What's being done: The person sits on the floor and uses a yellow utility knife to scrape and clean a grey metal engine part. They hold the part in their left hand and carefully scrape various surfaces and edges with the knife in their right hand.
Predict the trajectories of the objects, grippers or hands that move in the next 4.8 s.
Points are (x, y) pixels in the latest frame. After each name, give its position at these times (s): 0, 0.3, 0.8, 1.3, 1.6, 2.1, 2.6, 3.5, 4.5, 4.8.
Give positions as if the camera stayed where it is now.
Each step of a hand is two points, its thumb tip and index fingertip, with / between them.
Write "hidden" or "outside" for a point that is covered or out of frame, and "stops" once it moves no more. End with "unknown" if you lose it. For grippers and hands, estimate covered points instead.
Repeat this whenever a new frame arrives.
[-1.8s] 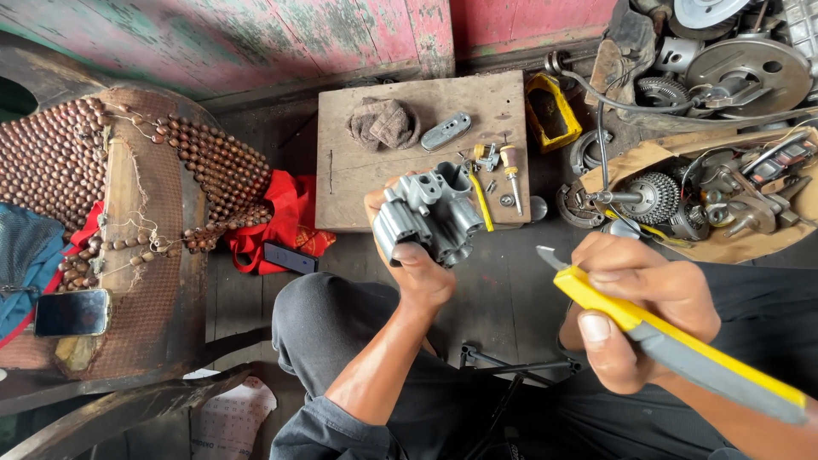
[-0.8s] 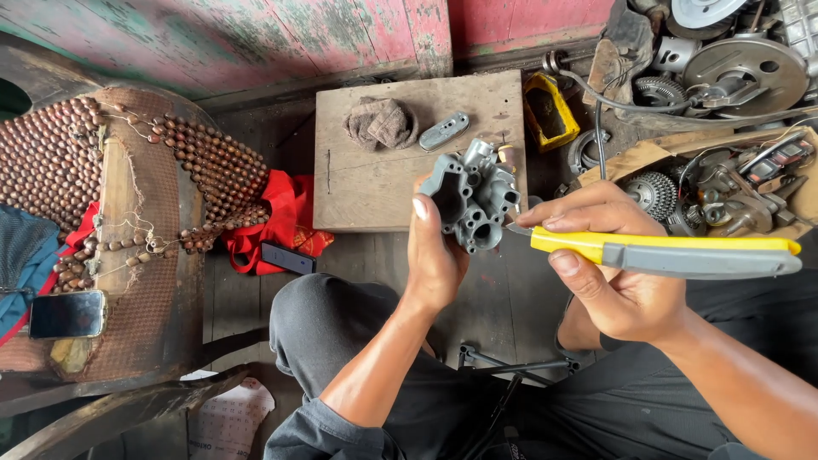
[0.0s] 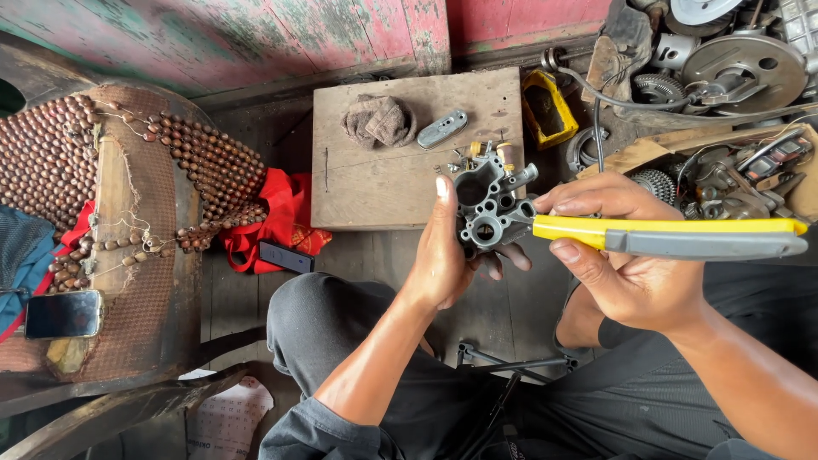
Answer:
grey metal carburetor body: (491, 204) (492, 204) (494, 192) (479, 199) (478, 210) (478, 211) (479, 212) (474, 210) stops
yellow and grey utility knife: (665, 238) (666, 236) (682, 215) (606, 267) (586, 301) (557, 337) (563, 332) (558, 333) (541, 333) (561, 320)
left hand: (442, 177)/(511, 170) (452, 179)/(523, 201) (482, 214)/(478, 169) (415, 182)/(496, 167) (417, 190)/(491, 173) (442, 193)/(478, 173) (446, 196)/(478, 171) (445, 185)/(469, 164) stops
right hand: (559, 243)/(564, 212) (563, 240)/(569, 214) (579, 227)/(582, 200) (524, 267)/(527, 242) (499, 287)/(519, 261) (493, 296)/(508, 277) (488, 300)/(517, 283) (494, 291)/(498, 287) (499, 283)/(501, 283) (506, 275)/(508, 274)

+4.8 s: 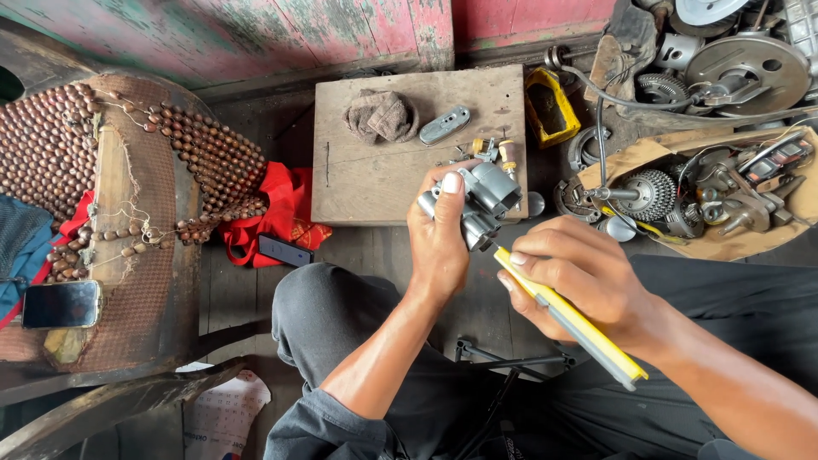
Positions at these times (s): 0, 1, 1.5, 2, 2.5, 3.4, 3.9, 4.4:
yellow and grey utility knife: (566, 316) (559, 320) (554, 321) (549, 323) (556, 324) (554, 323) (553, 322) (561, 317)

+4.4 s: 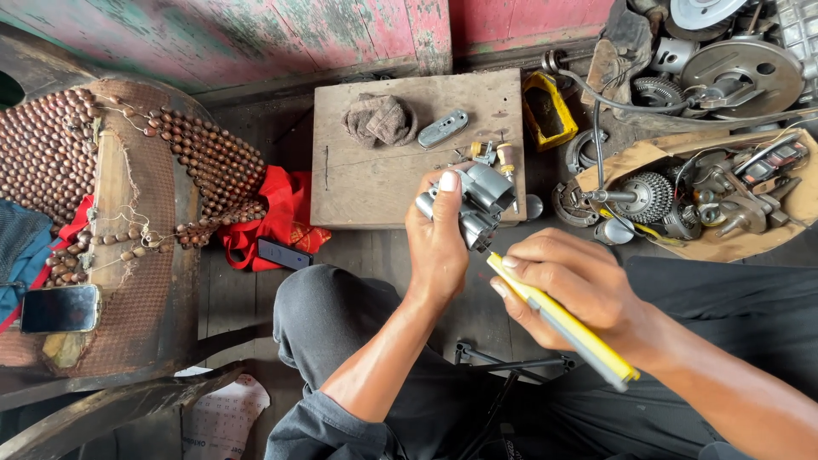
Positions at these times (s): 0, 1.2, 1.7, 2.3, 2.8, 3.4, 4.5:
yellow and grey utility knife: (559, 318) (567, 322) (569, 322) (562, 328) (569, 321) (558, 332) (667, 303)
left hand: (449, 177)/(470, 170) (447, 182)/(470, 163) (450, 184)/(472, 164) (454, 184)/(476, 163) (450, 183)/(474, 163) (452, 182)/(474, 162) (434, 177)/(501, 174)
right hand: (504, 280)/(506, 277) (503, 283)/(506, 280) (503, 287)/(506, 284) (508, 281)/(510, 279) (508, 279)/(514, 276) (507, 281)/(510, 281) (604, 281)/(614, 254)

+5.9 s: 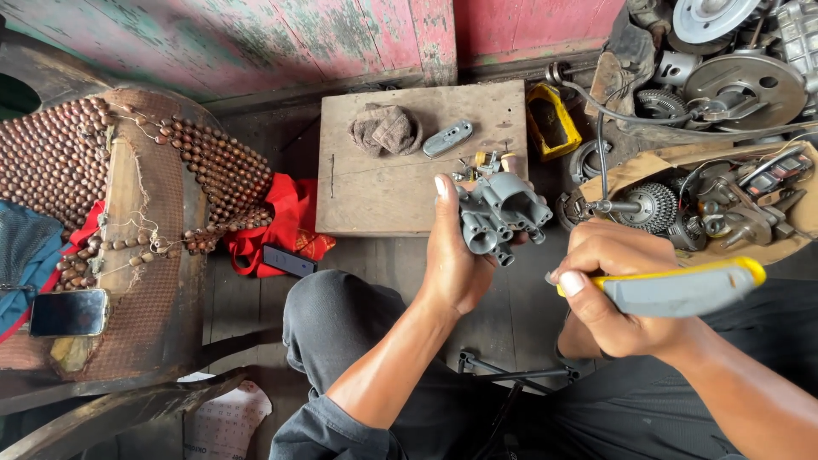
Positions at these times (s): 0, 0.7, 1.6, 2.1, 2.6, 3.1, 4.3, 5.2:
grey metal carburetor body: (501, 216) (525, 219) (537, 234) (537, 232) (534, 233) (529, 236) (529, 234) (524, 238)
yellow and grey utility knife: (658, 287) (700, 228) (716, 241) (713, 241) (708, 243) (708, 248) (709, 251) (715, 261)
left hand: (438, 179)/(502, 191) (475, 180)/(544, 195) (478, 183)/(575, 221) (477, 183)/(572, 220) (471, 182)/(567, 216) (468, 182)/(568, 239) (472, 186)/(552, 211) (472, 182)/(562, 235)
right hand: (567, 272)/(567, 288) (634, 208)/(603, 222) (656, 212)/(629, 212) (654, 214)/(626, 212) (636, 217)/(621, 207) (645, 229)/(628, 215) (642, 231)/(622, 218) (649, 242)/(623, 227)

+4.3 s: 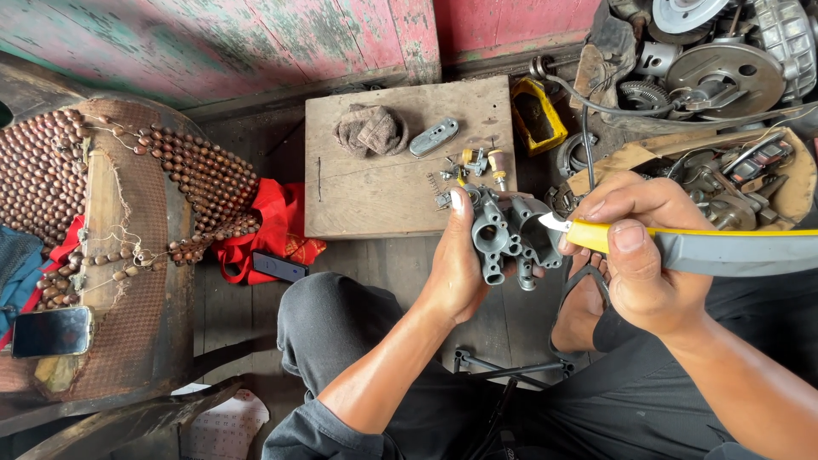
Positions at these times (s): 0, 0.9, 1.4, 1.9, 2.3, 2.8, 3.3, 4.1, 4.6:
grey metal carburetor body: (514, 235) (509, 239) (505, 242) (496, 242) (491, 237) (485, 230) (475, 230) (470, 232) (478, 236)
yellow and grey utility knife: (690, 248) (696, 258) (701, 263) (702, 264) (710, 320) (548, 315) (729, 277) (618, 306) (594, 326)
left hand: (454, 189)/(536, 211) (454, 185)/(547, 235) (461, 191)/(540, 220) (458, 199)/(530, 207) (457, 208)/(525, 203) (463, 217)/(507, 194) (427, 211)/(496, 192) (435, 222)/(496, 180) (453, 233)/(503, 195)
right hand: (624, 230)/(604, 217) (630, 242)/(605, 226) (650, 244)/(622, 225) (662, 245)/(660, 228) (588, 287)/(553, 272) (528, 311)/(509, 246) (658, 256)/(657, 235) (533, 275)/(555, 255) (527, 293)/(542, 263)

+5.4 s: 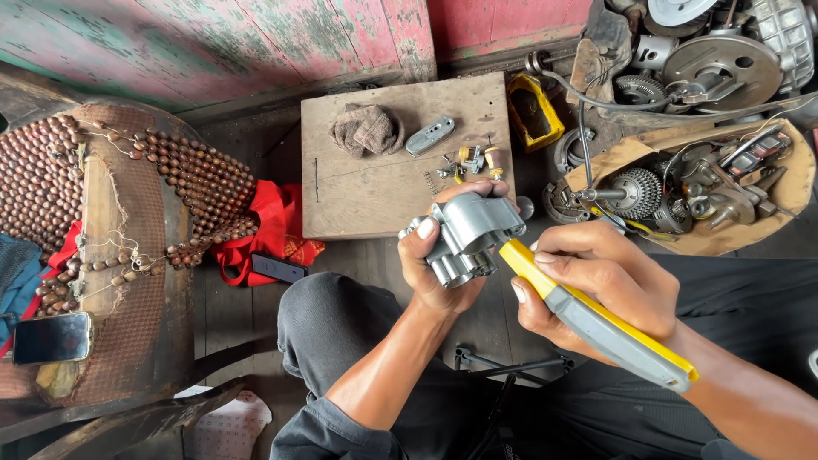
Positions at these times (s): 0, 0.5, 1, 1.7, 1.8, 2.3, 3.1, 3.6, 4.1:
yellow and grey utility knife: (593, 316) (602, 311) (600, 306) (604, 299) (602, 301) (606, 293) (609, 290) (626, 294) (609, 301)
right hand: (518, 282)/(542, 262) (521, 280)/(550, 268) (524, 280)/(546, 259) (534, 277)/(550, 254) (528, 278)/(545, 254) (533, 269)/(551, 253) (534, 266)/(553, 253) (542, 268)/(574, 259) (531, 272)/(553, 261)

